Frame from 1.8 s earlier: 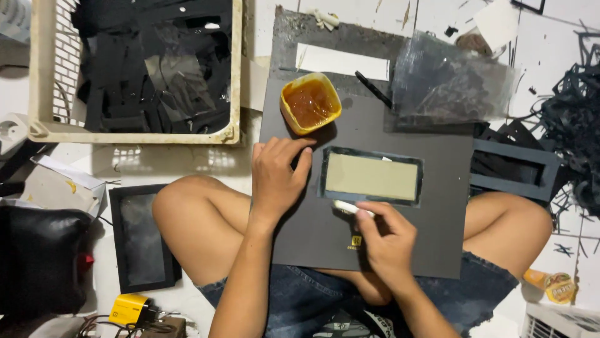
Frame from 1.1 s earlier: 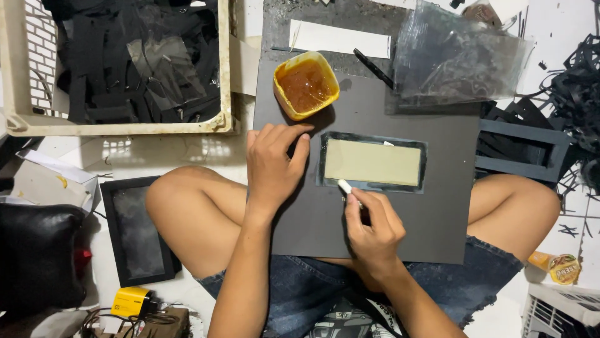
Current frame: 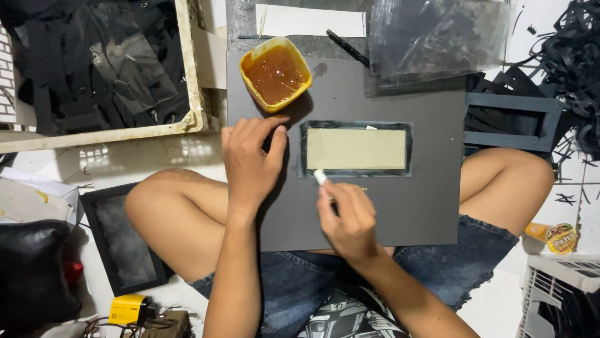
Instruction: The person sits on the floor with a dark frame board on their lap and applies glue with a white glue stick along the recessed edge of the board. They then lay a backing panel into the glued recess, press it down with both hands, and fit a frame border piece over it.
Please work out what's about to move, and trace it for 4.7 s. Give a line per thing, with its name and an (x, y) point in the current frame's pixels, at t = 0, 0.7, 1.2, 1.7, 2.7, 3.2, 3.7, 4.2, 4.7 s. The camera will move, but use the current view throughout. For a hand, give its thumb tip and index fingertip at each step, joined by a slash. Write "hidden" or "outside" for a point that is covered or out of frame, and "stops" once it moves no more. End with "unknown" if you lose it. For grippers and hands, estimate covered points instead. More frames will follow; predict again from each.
white glue applicator stick: (324, 183) (330, 185) (332, 185) (340, 98) (315, 63) stops
thin black rectangular frame border: (356, 149) (356, 149) (356, 149) (356, 149) (356, 149) (348, 147) (356, 150) (363, 229) (355, 200)
left hand: (283, 128)/(289, 122) (284, 127)/(289, 123) (282, 127)/(288, 122) (278, 126)/(280, 121) (283, 133)/(280, 112) (287, 129)/(288, 118) (298, 134)/(293, 136) (288, 215)/(286, 215) (263, 198)/(289, 171)
right hand: (325, 186)/(324, 185) (330, 189)/(329, 189) (333, 191)/(331, 192) (341, 109)/(347, 108) (418, 147)/(419, 130) (401, 131)/(397, 121) (408, 131)/(405, 136) (425, 212)/(418, 212) (413, 185)/(402, 171)

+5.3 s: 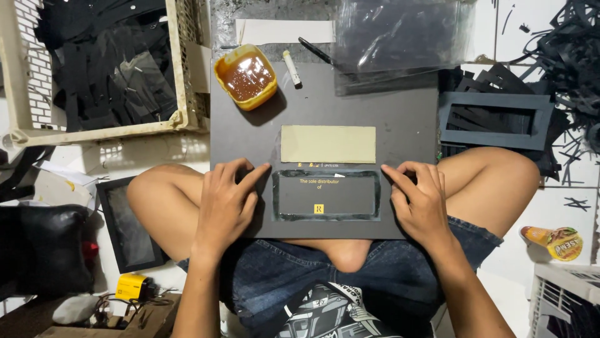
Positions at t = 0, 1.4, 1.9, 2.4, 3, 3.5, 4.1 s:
left hand: (254, 190)/(271, 166) (333, 92)/(335, 93) (339, 90)/(331, 96) (340, 82)/(332, 84) (332, 68)/(340, 68) (347, 69)/(351, 70) (350, 61)/(357, 73)
right hand: (393, 182)/(380, 167) (357, 82)/(359, 78) (357, 86)/(365, 82) (365, 78)/(369, 78) (351, 65)/(355, 47) (357, 63)/(361, 50) (361, 61)/(364, 49)

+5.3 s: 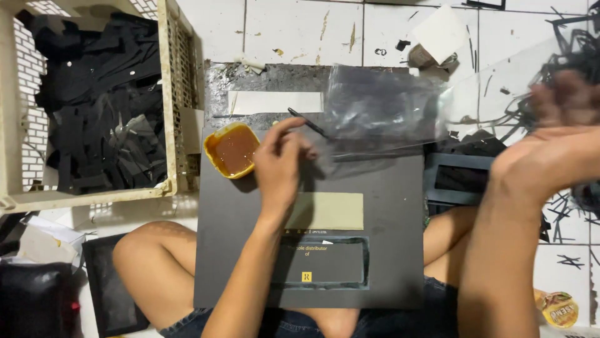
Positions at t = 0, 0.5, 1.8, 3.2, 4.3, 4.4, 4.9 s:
clear plastic sheet: (502, 89) (347, 154) (344, 176) (323, 271) (317, 278) (316, 277) (317, 268)
left hand: (296, 140)/(304, 122) (247, 182)/(244, 155) (328, 192)/(339, 204) (311, 278)/(305, 281) (249, 251)/(257, 262) (249, 256)/(257, 263) (265, 264)/(266, 253)
right hand: outside (441, 133)/(403, 106) (365, 183)/(360, 180) (377, 244)/(358, 239) (376, 265)/(373, 295) (377, 260)/(375, 288) (375, 262)/(376, 242)

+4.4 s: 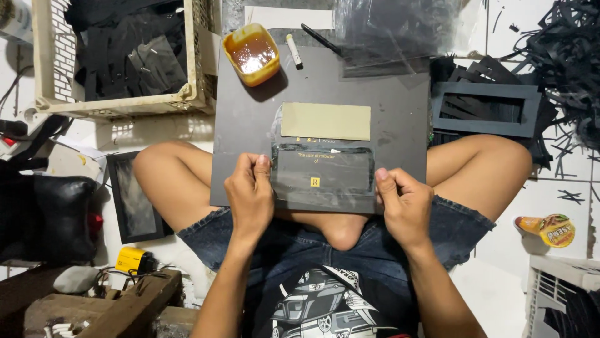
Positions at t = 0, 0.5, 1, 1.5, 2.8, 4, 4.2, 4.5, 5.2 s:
left hand: (261, 158)/(268, 169) (275, 172)/(276, 164) (269, 168)/(272, 158) (271, 165)/(258, 161) (274, 170)/(263, 169) stops
right hand: (382, 168)/(378, 197) (380, 180)/(381, 164) (383, 173)/(380, 174) (376, 173)/(376, 176) (377, 175)/(377, 177) (377, 175)/(378, 178) (377, 175)/(377, 178) (374, 175)/(378, 180) (375, 177)/(375, 165)

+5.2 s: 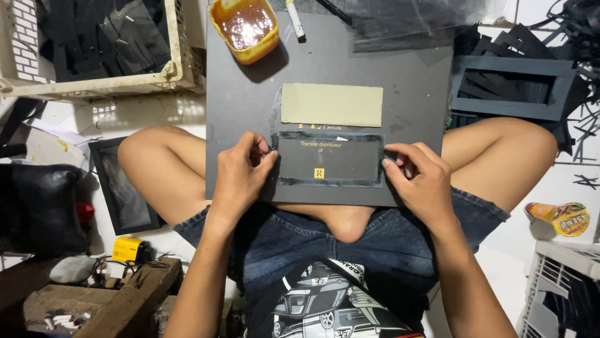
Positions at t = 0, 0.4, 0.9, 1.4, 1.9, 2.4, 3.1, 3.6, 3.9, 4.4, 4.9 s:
left hand: (275, 156)/(265, 153) (276, 156)/(266, 154) (266, 154)/(256, 151) (170, 134)/(151, 107) (282, 188)/(277, 135) (285, 186)/(278, 128) (273, 125)/(249, 126) (275, 128)/(251, 124) (277, 127)/(252, 124) (268, 124)/(253, 119) (272, 122)/(251, 116)
right hand: (387, 161)/(387, 149) (383, 163)/(383, 149) (385, 163)/(382, 150) (488, 153)/(518, 114) (377, 185)/(382, 139) (384, 178)/(393, 134) (287, 174)/(290, 162) (319, 166)/(321, 162) (364, 163)/(365, 164) (304, 174)/(306, 172) (270, 180)/(277, 177)

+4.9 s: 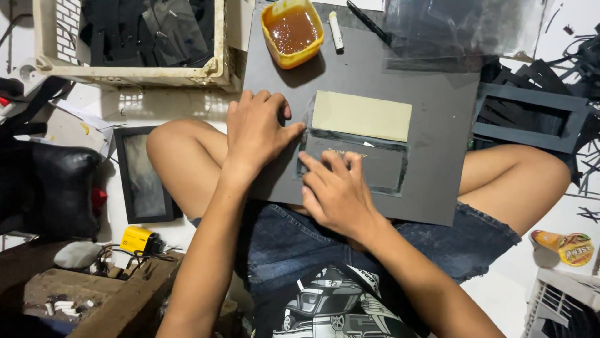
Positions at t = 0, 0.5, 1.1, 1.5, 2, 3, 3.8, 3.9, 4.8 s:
thin black rectangular frame border: (352, 162) (352, 162) (352, 162) (352, 162) (352, 162) (352, 162) (374, 169) (373, 171) (369, 174)
clear plastic sheet: (352, 162) (352, 162) (352, 162) (352, 162) (352, 162) (352, 162) (374, 169) (373, 171) (369, 174)
left hand: (303, 127)/(283, 120) (297, 145)/(281, 131) (295, 177)/(279, 148) (296, 175)/(281, 148) (387, 150)/(402, 146) (397, 138)/(400, 140) (329, 103)/(337, 100) (297, 121)/(304, 114) (322, 156)/(334, 130)
right hand: (302, 184)/(307, 182) (305, 215)/(307, 210) (356, 218)/(354, 215) (393, 218)/(391, 217) (418, 185)/(418, 184) (410, 210)/(408, 211) (437, 198)/(439, 195) (441, 197)/(444, 190) (425, 162)/(432, 139)

